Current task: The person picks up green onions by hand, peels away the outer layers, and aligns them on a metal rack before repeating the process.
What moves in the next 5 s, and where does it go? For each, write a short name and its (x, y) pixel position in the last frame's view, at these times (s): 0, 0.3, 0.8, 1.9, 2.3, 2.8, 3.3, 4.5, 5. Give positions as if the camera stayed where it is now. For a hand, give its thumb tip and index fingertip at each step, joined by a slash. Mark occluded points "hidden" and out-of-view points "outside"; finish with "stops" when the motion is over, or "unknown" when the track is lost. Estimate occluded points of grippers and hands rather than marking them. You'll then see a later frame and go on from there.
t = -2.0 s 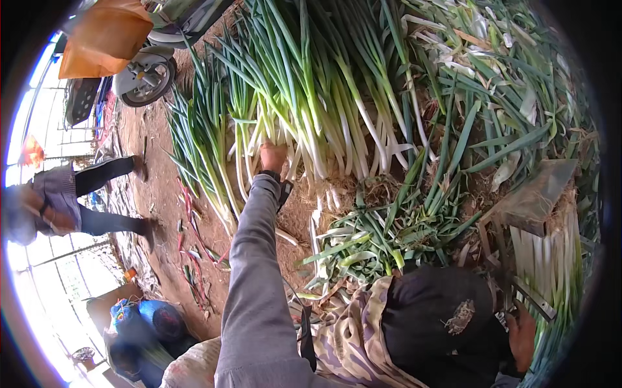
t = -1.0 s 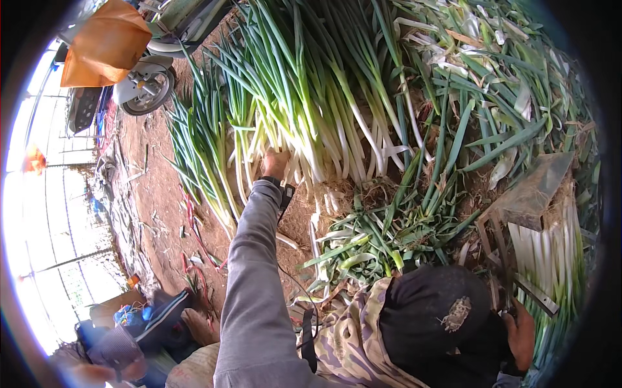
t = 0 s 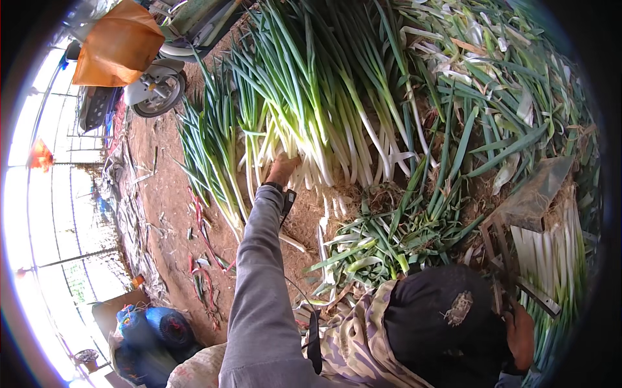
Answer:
small bunch of green onions: (275, 131) (280, 128) (254, 130) (294, 325) (428, 375) (510, 356) (520, 346) hidden hidden
left hand: (301, 159)/(295, 162) (298, 150)/(293, 159) (259, 158)/(267, 154) (266, 372)/(279, 345) outside unknown
right hand: (509, 316)/(514, 303) (509, 322)/(514, 305) (504, 334)/(514, 315) (456, 345)/(471, 305) (405, 355)/(428, 329) (536, 369)/(545, 331) (555, 326)/(563, 284) unknown

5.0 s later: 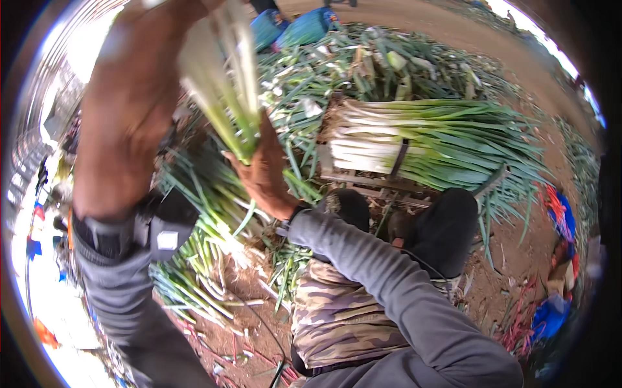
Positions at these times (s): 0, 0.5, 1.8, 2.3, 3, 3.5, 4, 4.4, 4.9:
small bunch of green onions: (238, 131) hidden (413, 121) (416, 122) hidden hidden hidden hidden hidden
left hand: outside outside (371, 111)/(368, 109) (367, 115)/(366, 108) (362, 128)/(360, 125) (359, 134)/(358, 130) (339, 159)/(336, 149) (352, 119)/(348, 113) (328, 102)/(330, 94)
right hand: (231, 149)/(267, 106) outside (425, 131)/(417, 116) (451, 126)/(445, 103) (455, 142)/(457, 125) (451, 152)/(454, 136) (447, 158)/(450, 143) (463, 136)/(471, 126) (460, 178)/(467, 166)

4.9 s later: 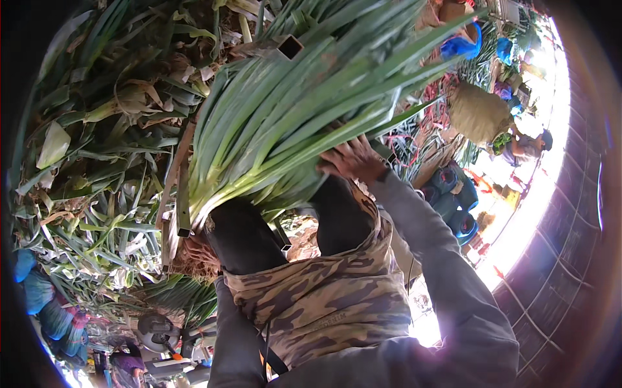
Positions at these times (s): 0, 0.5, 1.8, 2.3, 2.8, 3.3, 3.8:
left hand: (185, 277)/(166, 272) (200, 239)/(179, 232) (212, 217)/(194, 212) (225, 217)/(203, 213) (225, 215)/(204, 212) (203, 227)/(179, 231) (205, 225)/(183, 228)
right hand: (322, 170)/(315, 148) (322, 178)/(312, 157) (283, 145)/(265, 125) (297, 108)/(284, 96) (312, 107)/(294, 93) (255, 106)/(234, 90) (252, 112)/(235, 94)

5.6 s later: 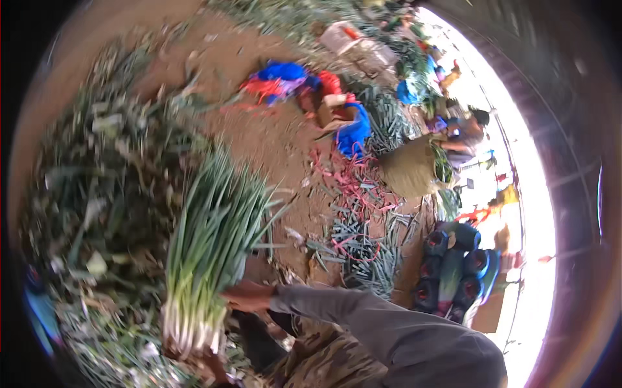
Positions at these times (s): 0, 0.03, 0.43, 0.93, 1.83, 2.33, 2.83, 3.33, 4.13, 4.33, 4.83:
left hand: (192, 353)/(185, 349) (204, 347)/(197, 343) (219, 317)/(216, 317) (246, 279)/(260, 274) (280, 310)/(275, 295) (224, 348)/(225, 354) (229, 342)/(229, 347) (230, 338)/(230, 341) outside outside outside
right hand: (206, 310)/(200, 297) (229, 308)/(222, 295) (304, 301)/(300, 295) (264, 293)/(258, 270) (300, 294)/(273, 292) (307, 335)/(308, 328) (313, 339)/(308, 331) (313, 342)/(309, 335) (329, 355)/(323, 356) (342, 343)/(342, 346) (354, 335)/(358, 331)

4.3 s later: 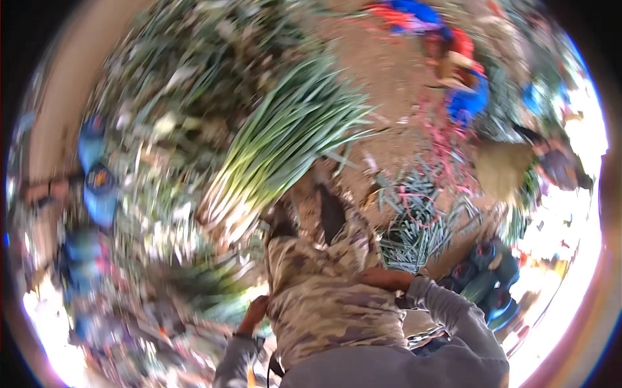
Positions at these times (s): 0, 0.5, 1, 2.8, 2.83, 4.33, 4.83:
left hand: (266, 302)/(268, 300) (322, 345)/(328, 342) (297, 288)/(299, 285) (282, 282)/(282, 279) (279, 284)/(279, 281) (264, 298)/(268, 296) (277, 303)/(279, 302)
right hand: (351, 286)/(348, 288) (365, 285)/(371, 283) (301, 236)/(297, 233) (324, 235)/(319, 233) (310, 231)/(303, 228) (284, 220)/(279, 212) (285, 222)/(278, 216)

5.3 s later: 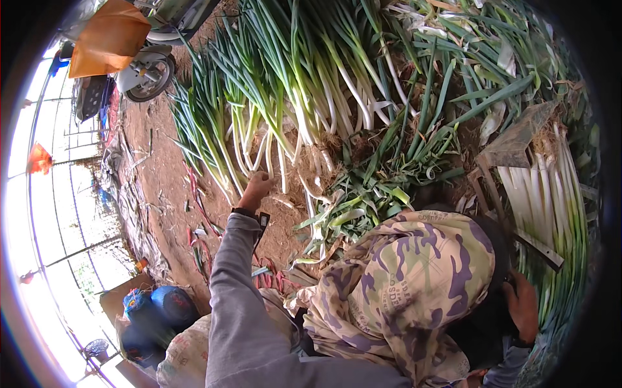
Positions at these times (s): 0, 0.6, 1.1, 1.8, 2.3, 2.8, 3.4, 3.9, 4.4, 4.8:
pair of green onions: hidden (274, 134) (237, 139) (368, 148) (406, 172) (420, 245) (474, 313) hidden hidden hidden
left hand: (276, 177)/(270, 180) (284, 149)/(273, 153) (240, 143)/(244, 153) (398, 145)/(415, 153) (448, 172)/(473, 190) (441, 233)/(464, 232) unknown
right hand: (507, 287)/(511, 271) (503, 288)/(507, 273) (503, 290)/(508, 270) (493, 241)/(504, 185) (535, 265)/(540, 210) (482, 260)/(456, 235) (473, 273)/(497, 160) (401, 268)/(428, 164) unknown

